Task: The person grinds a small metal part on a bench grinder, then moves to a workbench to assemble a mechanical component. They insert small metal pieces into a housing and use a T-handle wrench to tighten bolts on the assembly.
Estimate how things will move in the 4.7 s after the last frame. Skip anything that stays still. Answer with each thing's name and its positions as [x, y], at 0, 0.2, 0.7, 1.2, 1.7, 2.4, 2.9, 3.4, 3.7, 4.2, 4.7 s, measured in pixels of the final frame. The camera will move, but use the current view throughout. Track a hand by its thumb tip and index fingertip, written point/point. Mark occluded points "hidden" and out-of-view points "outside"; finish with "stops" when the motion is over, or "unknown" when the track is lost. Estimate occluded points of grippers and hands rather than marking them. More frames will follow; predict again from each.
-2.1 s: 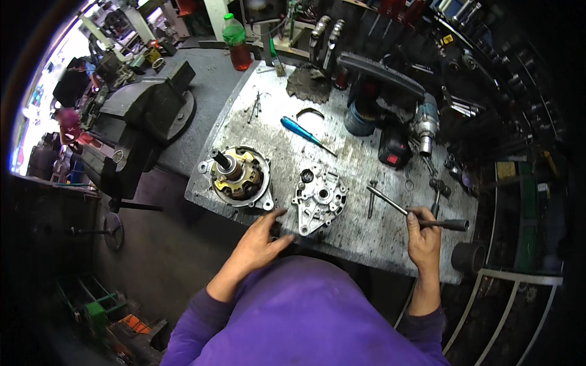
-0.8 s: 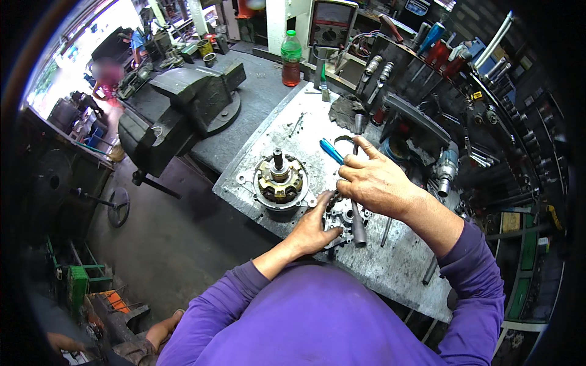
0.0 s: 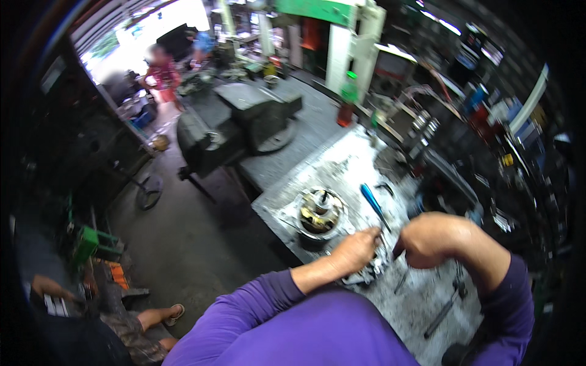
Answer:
T-handle socket wrench: [394, 249] [390, 234] [385, 229] [389, 228] [388, 232] [376, 233] [392, 253] [400, 259] [400, 259] [401, 261] [400, 270]
left hand: [374, 244]/[378, 235] [380, 244]/[380, 239] [386, 237]/[385, 233] [383, 238]/[381, 234] [379, 241]/[378, 236] [375, 239]/[369, 238] [393, 262]/[390, 260] [396, 267]/[393, 265] [396, 266]/[394, 263] [392, 273]/[394, 270] [389, 275]/[390, 271]
right hand: [414, 256]/[403, 253] [406, 227]/[402, 216] [410, 249]/[408, 248] [412, 232]/[410, 230] [403, 223]/[393, 215] [412, 225]/[413, 223] [438, 275]/[442, 281] [429, 315]/[427, 311] [416, 314]/[411, 309] [415, 302]/[401, 297] [433, 272]/[432, 269]

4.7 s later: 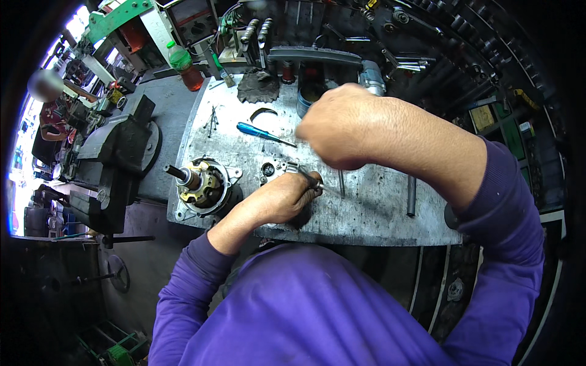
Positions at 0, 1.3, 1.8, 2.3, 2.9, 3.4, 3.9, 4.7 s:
T-handle socket wrench: [313, 181] [316, 191] [306, 181] [306, 144] [306, 150] [309, 156] [306, 153] [302, 151]
left hand: [312, 192]/[312, 187] [315, 193]/[316, 190] [310, 189]/[313, 185] [310, 156]/[309, 156] [312, 162]/[312, 159] [313, 165]/[310, 163] [312, 164]/[311, 163] [307, 166]/[308, 161]
right hand: [343, 162]/[345, 159] [350, 197]/[352, 194] [346, 184]/[340, 185] [382, 155]/[362, 154] [344, 154]/[343, 154] [354, 155]/[348, 160] [356, 152]/[358, 150] [333, 147]/[314, 146]

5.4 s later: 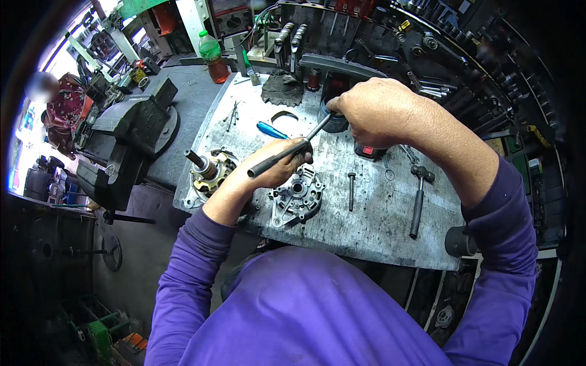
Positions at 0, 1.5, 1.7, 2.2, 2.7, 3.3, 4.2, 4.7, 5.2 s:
T-handle socket wrench: [305, 142] [297, 149] [306, 146] [307, 148] [316, 146] [303, 151] [284, 182] [288, 185] [290, 175]
left hand: [312, 155]/[308, 156] [306, 154]/[304, 151] [307, 156]/[306, 153] [308, 162]/[305, 157] [310, 161]/[310, 155] [305, 157]/[302, 154] [294, 192]/[289, 183] [287, 189]/[291, 182] [294, 193]/[294, 187]
right hand: [368, 127]/[340, 108] [326, 151]/[338, 143] [336, 152]/[342, 145] [337, 150]/[332, 152] [322, 151]/[328, 138] [317, 156]/[321, 149] [334, 240]/[346, 222] [326, 176]/[331, 169] [318, 157]/[320, 151]

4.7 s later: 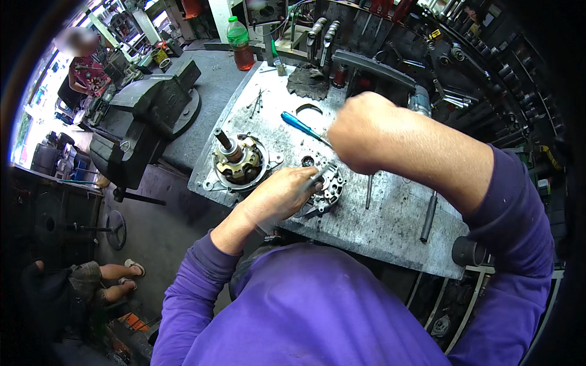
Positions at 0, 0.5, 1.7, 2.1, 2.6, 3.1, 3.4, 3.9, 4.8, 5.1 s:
T-handle socket wrench: [314, 179] [317, 169] [323, 195] [330, 187] [338, 187] [336, 186] [348, 180] [350, 189] [346, 198] [347, 190]
left hand: [310, 183]/[314, 177] [317, 187]/[318, 182] [328, 203]/[330, 197] [324, 200]/[330, 190] [331, 201]/[331, 194] [331, 201]/[334, 191] [317, 208]/[306, 163] [322, 214]/[298, 171] [324, 210]/[325, 193] [329, 206]/[326, 195]
right hand: [355, 173]/[360, 167] [349, 154]/[351, 149] [366, 209]/[365, 208] [377, 190]/[377, 185] [386, 195]/[383, 189] [355, 188]/[352, 176] [344, 195]/[337, 181] [335, 191]/[341, 190] [343, 201]/[344, 194] [326, 189]/[340, 189]

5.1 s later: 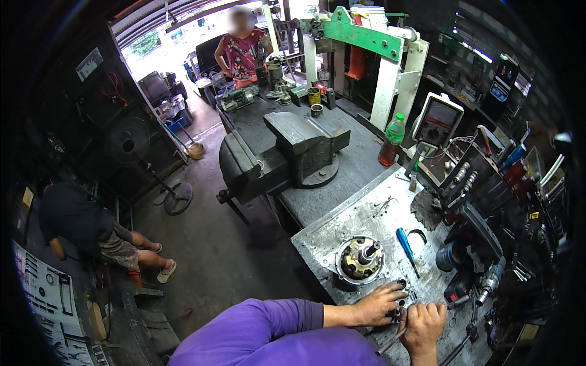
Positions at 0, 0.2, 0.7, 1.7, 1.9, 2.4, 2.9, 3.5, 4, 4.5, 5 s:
T-handle socket wrench: [417, 319] [415, 320] [412, 324] [413, 320] [411, 319] [432, 324] [433, 319] [424, 315] [415, 316] [415, 319] [416, 310]
left hand: [390, 319]/[393, 310] [387, 321]/[392, 312] [390, 321]/[398, 310] [388, 322]/[392, 311] [385, 320]/[395, 308] [393, 321]/[402, 309] [395, 320]/[402, 309] [392, 319]/[403, 305] stops
right hand: [404, 312]/[412, 316] [408, 305]/[412, 314] [398, 320]/[406, 318] [402, 309]/[409, 317] [403, 311]/[411, 316] [421, 312]/[430, 322] [417, 316]/[426, 319] [420, 305]/[422, 309] [403, 319]/[410, 316] [412, 303]/[417, 311] [405, 318]/[410, 313]

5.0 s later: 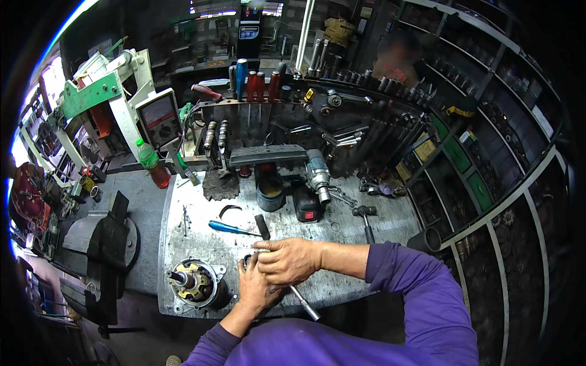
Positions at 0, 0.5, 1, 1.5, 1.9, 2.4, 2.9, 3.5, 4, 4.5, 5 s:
T-handle socket wrench: [277, 265] [282, 266] [285, 261] [270, 263] [257, 268] [264, 269] [264, 265] [269, 257] [251, 262] [254, 266] [256, 269]
left hand: [282, 284]/[273, 265] [281, 287]/[276, 269] [283, 285]/[275, 272] [262, 299]/[245, 280] [265, 282]/[255, 266] [265, 281]/[260, 271] [273, 286]/[253, 260] [264, 285]/[251, 270] [255, 286]/[248, 279] [258, 284]/[248, 278] [259, 283]/[253, 277]
right hand: [277, 280]/[276, 272] [279, 279]/[279, 271] [274, 272]/[281, 266] [255, 272]/[268, 268] [253, 280]/[252, 272] [246, 265]/[256, 267] [251, 276]/[256, 270] [253, 267]/[262, 261] [246, 276]/[251, 269] stops

